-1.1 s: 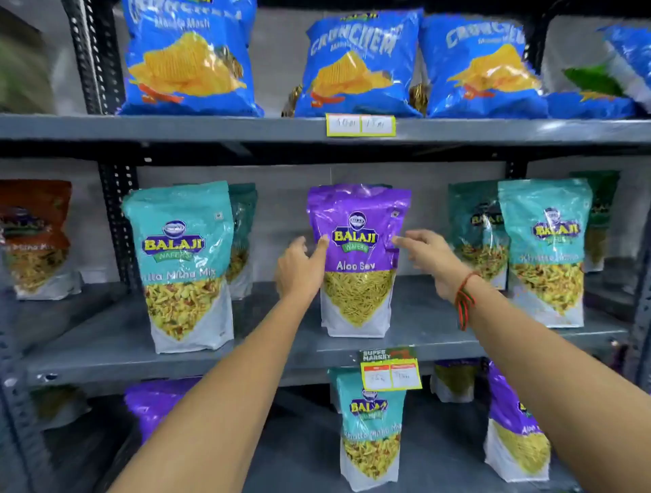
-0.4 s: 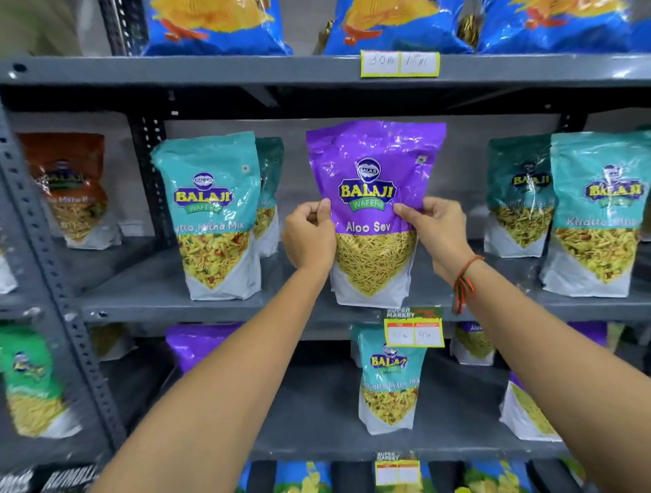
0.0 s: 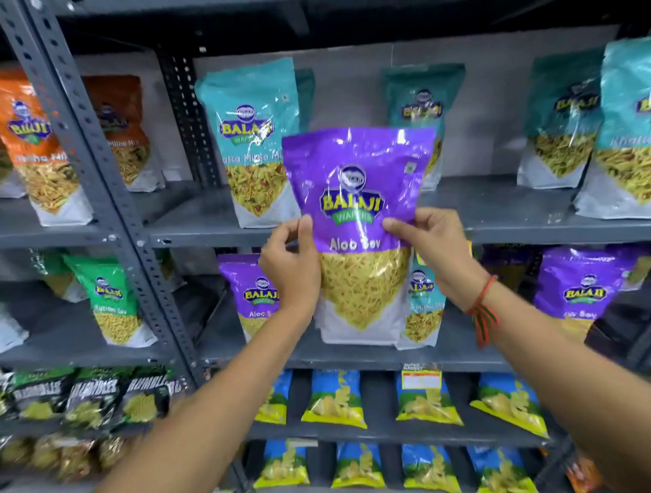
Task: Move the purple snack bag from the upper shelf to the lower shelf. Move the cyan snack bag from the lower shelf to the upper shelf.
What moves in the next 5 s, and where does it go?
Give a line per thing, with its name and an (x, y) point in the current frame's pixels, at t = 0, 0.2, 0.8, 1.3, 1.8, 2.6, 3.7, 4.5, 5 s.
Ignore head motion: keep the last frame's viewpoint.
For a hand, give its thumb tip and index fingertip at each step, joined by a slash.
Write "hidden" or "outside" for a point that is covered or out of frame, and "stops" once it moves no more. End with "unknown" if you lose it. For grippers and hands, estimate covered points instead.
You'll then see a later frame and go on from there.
purple Balaji Aloo Sev snack bag: (359, 237) (343, 304) (340, 297) (338, 303) stops
cyan Balaji Khatta Mitha Mix snack bag: (423, 300) (423, 300) (423, 300) (423, 300) (416, 300) (445, 357) (431, 146) (433, 146) (439, 142)
left hand: (304, 219)/(310, 230) (296, 290)/(301, 297) (309, 288)/(311, 295) (344, 295)/(341, 297) (399, 292)/(387, 297) (414, 343)/(408, 362) (400, 124)/(400, 139) (428, 207)/(404, 194) (428, 191)/(387, 175)
right hand: (383, 225)/(381, 220) (361, 292)/(369, 302) (353, 294)/(359, 302) (371, 307)/(372, 302) (436, 291)/(441, 294) (470, 341)/(486, 364) (460, 132)/(455, 140) (440, 212)/(438, 180) (446, 179)/(484, 140)

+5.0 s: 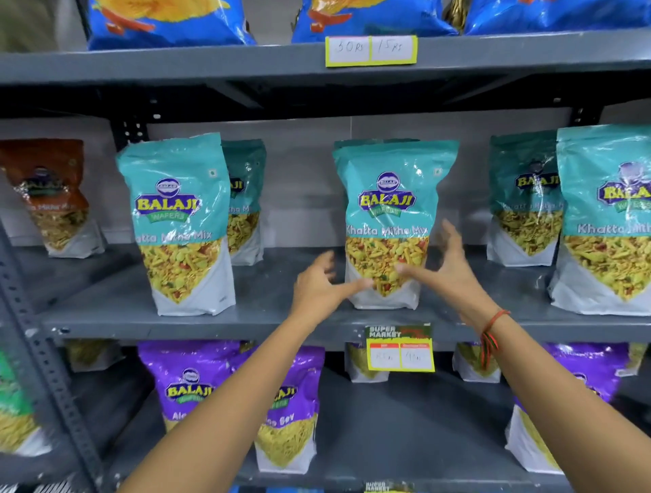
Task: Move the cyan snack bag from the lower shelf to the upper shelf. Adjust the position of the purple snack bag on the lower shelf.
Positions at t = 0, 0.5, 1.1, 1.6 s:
purple Balaji Aloo Sev snack bag: (285, 410) (279, 408) (288, 406) (374, 408)
left hand: (374, 282)/(335, 254) (242, 402)/(238, 399) (280, 462)/(268, 440) (360, 451)/(345, 436)
right hand: (393, 269)/(438, 222) (280, 430)/(286, 416) (304, 466)/(310, 432) (389, 462)/(392, 439)

